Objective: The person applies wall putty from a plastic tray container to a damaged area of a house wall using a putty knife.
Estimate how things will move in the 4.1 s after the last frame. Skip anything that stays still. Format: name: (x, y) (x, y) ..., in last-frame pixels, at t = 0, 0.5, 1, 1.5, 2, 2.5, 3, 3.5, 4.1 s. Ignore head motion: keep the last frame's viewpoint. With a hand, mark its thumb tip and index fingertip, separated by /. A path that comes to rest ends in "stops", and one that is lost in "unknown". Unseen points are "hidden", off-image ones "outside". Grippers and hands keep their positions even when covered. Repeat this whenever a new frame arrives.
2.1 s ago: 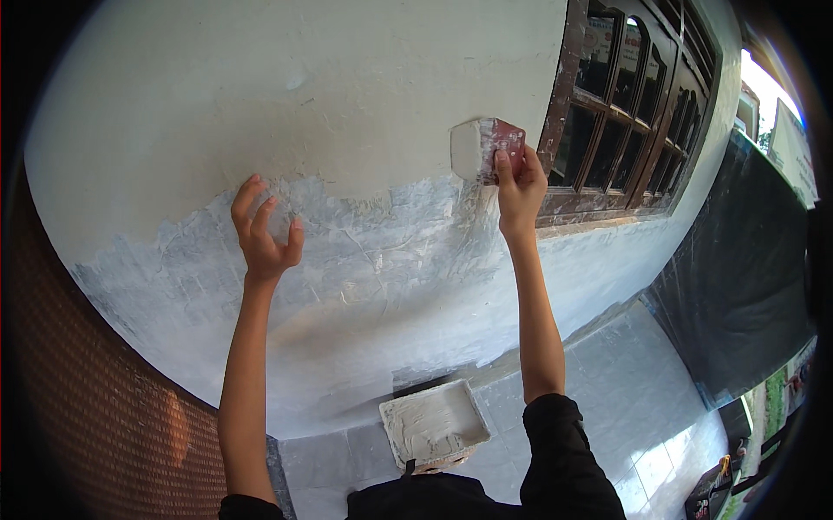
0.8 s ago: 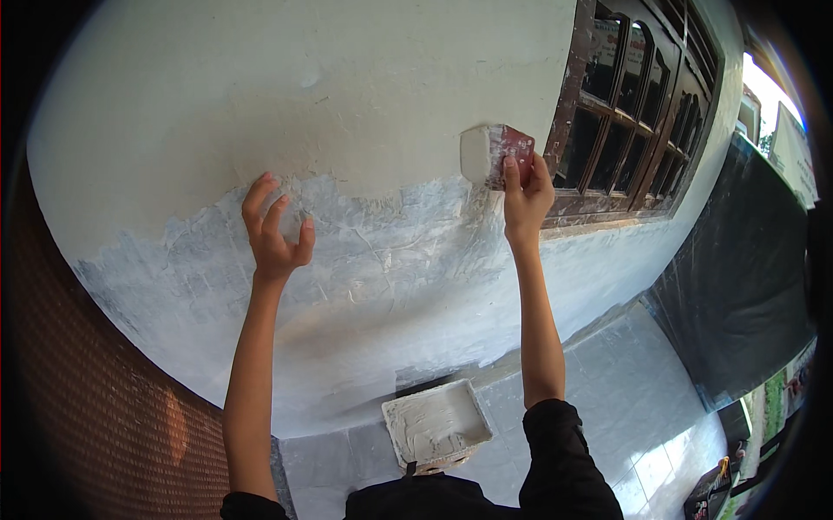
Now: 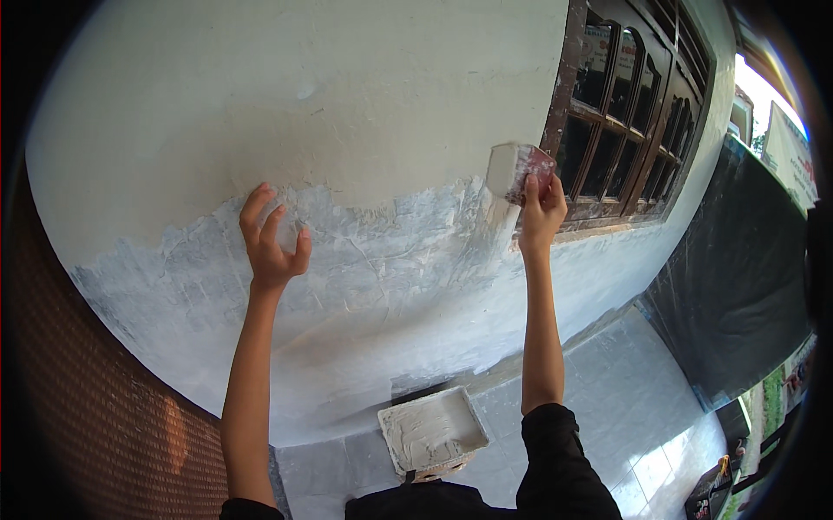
red putty knife: (521, 173) (495, 159) (485, 159) (448, 159) (518, 170) (499, 174) (512, 181) (379, 180) (378, 178)
right hand: (531, 176)/(535, 170) (508, 162)/(513, 155) (496, 162)/(503, 154) (465, 161)/(473, 152) (530, 173)/(533, 166) (509, 178)/(512, 169) (523, 185)/(525, 181) (393, 182)/(401, 172) (393, 178)/(400, 167)

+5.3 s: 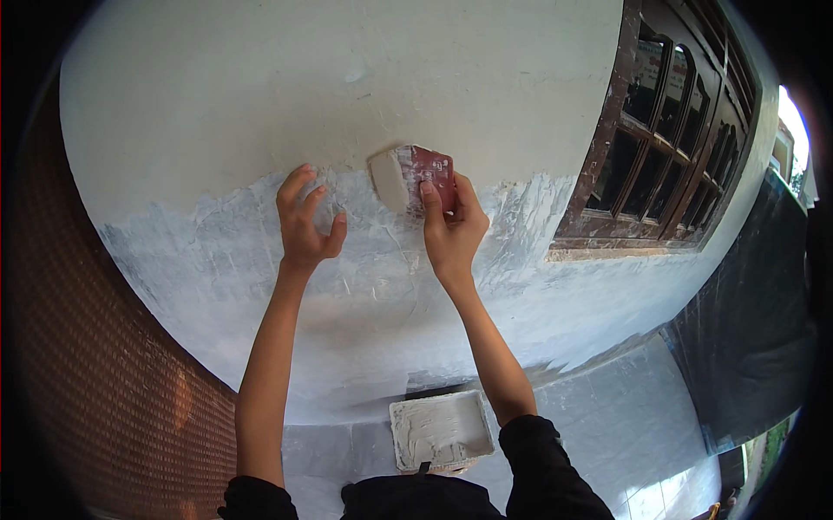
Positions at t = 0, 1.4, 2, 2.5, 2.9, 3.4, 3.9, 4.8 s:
red putty knife: (413, 181) (430, 173) (511, 256) (512, 376) (494, 431) (475, 436) (469, 436) (463, 448)
left hand: (340, 210)/(324, 187) (357, 215)/(347, 188) (387, 329)/(366, 298) (410, 431)/(387, 409) (433, 471)/(416, 456) (433, 467)/(416, 455) (437, 468)/(407, 455) (440, 467)/(397, 464)
right hand: (426, 185)/(437, 172) (442, 178)/(452, 168) (527, 259)/(527, 244) (524, 375)/(524, 364) (498, 429)/(501, 421) (480, 435)/(479, 427) (474, 435)/(472, 429) (469, 446)/(465, 442)

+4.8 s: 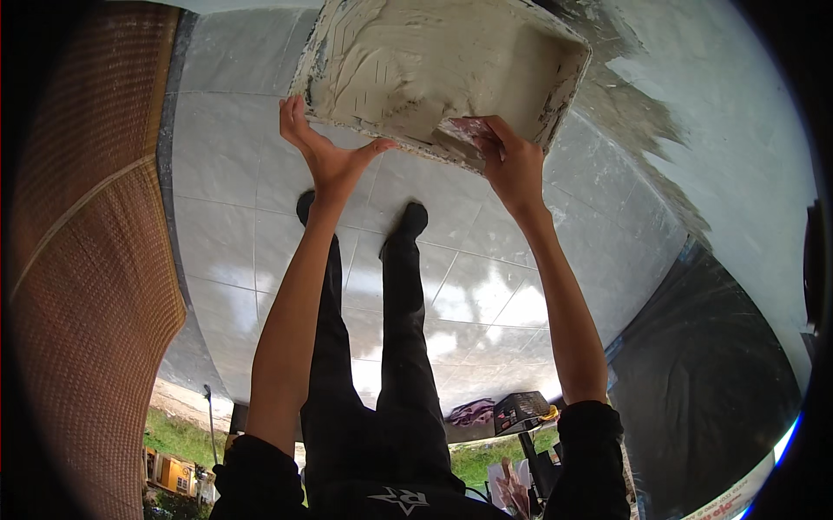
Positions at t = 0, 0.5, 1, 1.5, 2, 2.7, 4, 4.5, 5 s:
red putty knife: (469, 131) (468, 127) (568, 103) hidden hidden hidden hidden hidden hidden
left hand: (396, 142)/(297, 98) (395, 142)/(312, 87) (370, 110)/(297, 53) unknown
right hand: (483, 137)/(482, 122) (476, 123)/(470, 101) (593, 101)/(579, 74) unknown

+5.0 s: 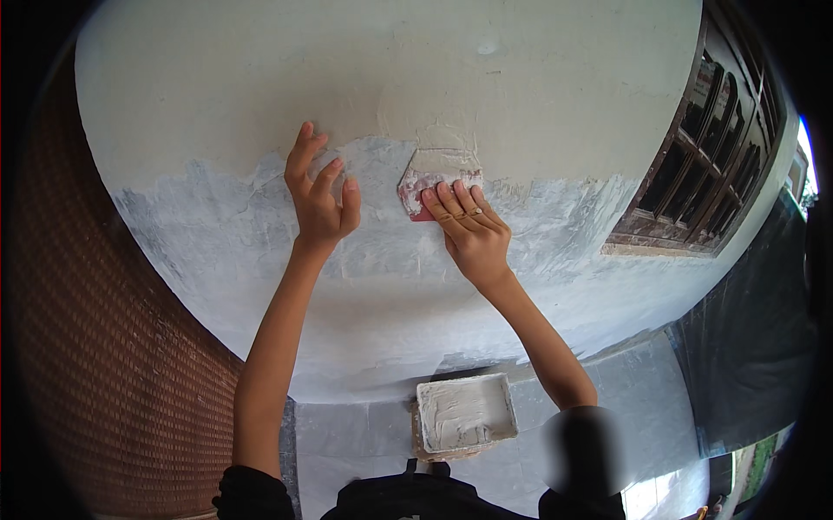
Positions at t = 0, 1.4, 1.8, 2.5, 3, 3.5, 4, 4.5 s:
red putty knife: (439, 182) (437, 243) (495, 191) (475, 154) (511, 169) (449, 156) (450, 146) (480, 142)
left hand: (348, 176)/(343, 154) (356, 172)/(355, 155) (376, 137)/(375, 114) (352, 132)/(335, 100) (356, 132)/(341, 101) (352, 130)/(335, 100) (351, 128)/(337, 100) (356, 135)/(342, 106)
right hand: (443, 211)/(427, 193) (455, 271)/(430, 251) (510, 204)/(515, 191) (489, 164)/(503, 151) (519, 183)/(531, 168) (466, 171)/(476, 152) (469, 159)/(481, 141) (495, 154)/(506, 140)

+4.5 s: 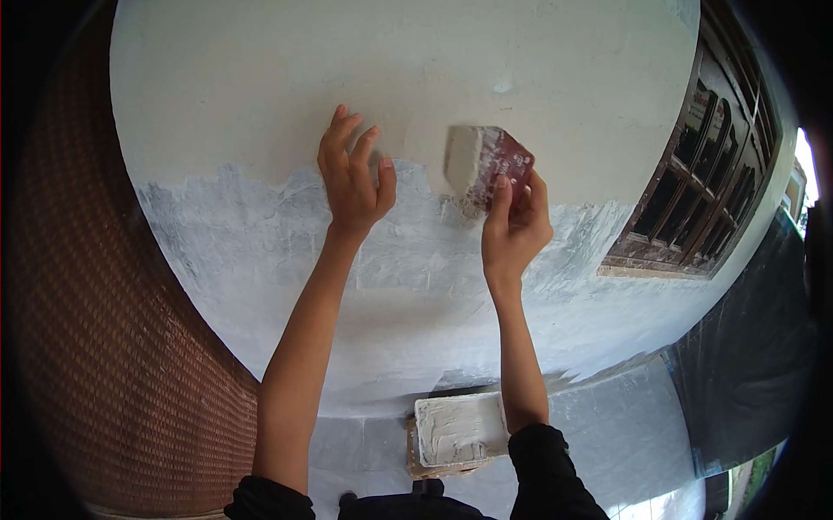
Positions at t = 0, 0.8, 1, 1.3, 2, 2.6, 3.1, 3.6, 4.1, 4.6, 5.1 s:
red putty knife: (491, 166) (510, 183) (494, 184) (494, 191) (499, 192) (534, 187) (486, 157) (494, 178) (527, 175) (476, 163) (476, 182)
right hand: (504, 178)/(513, 165) (523, 194)/(534, 184) (508, 198)/(520, 184) (509, 205)/(522, 191) (511, 204)/(521, 191) (549, 198)/(555, 186) (501, 169)/(512, 158) (509, 188)/(520, 178) (533, 179)/(541, 170) (490, 177)/(502, 163) (490, 192)/(501, 181)

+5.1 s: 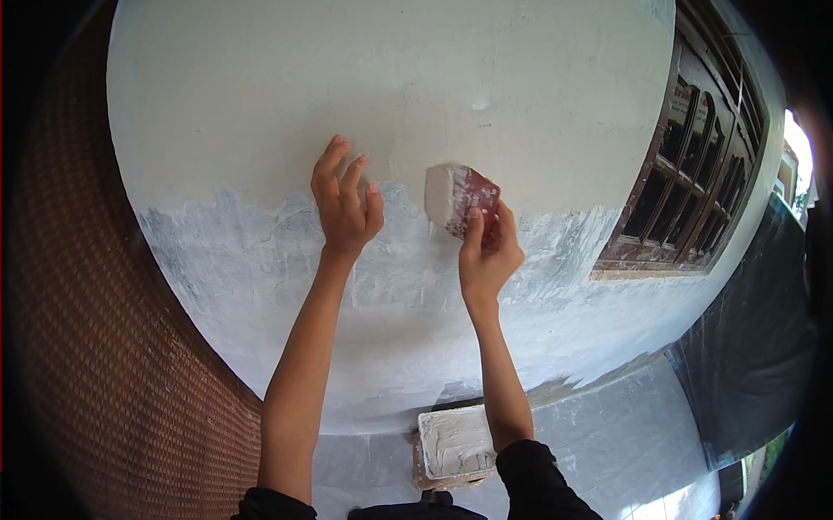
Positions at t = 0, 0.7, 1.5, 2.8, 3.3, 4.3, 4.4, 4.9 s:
red putty knife: (462, 200) (484, 204) (532, 217) (500, 183) (470, 178) (542, 190) (540, 191) (461, 206)
right hand: (476, 209)/(486, 198) (499, 214)/(510, 201) (542, 223)/(548, 214) (517, 195)/(524, 183) (486, 189)/(495, 176) (556, 197)/(562, 189) (552, 202)/(558, 194) (477, 216)/(486, 202)

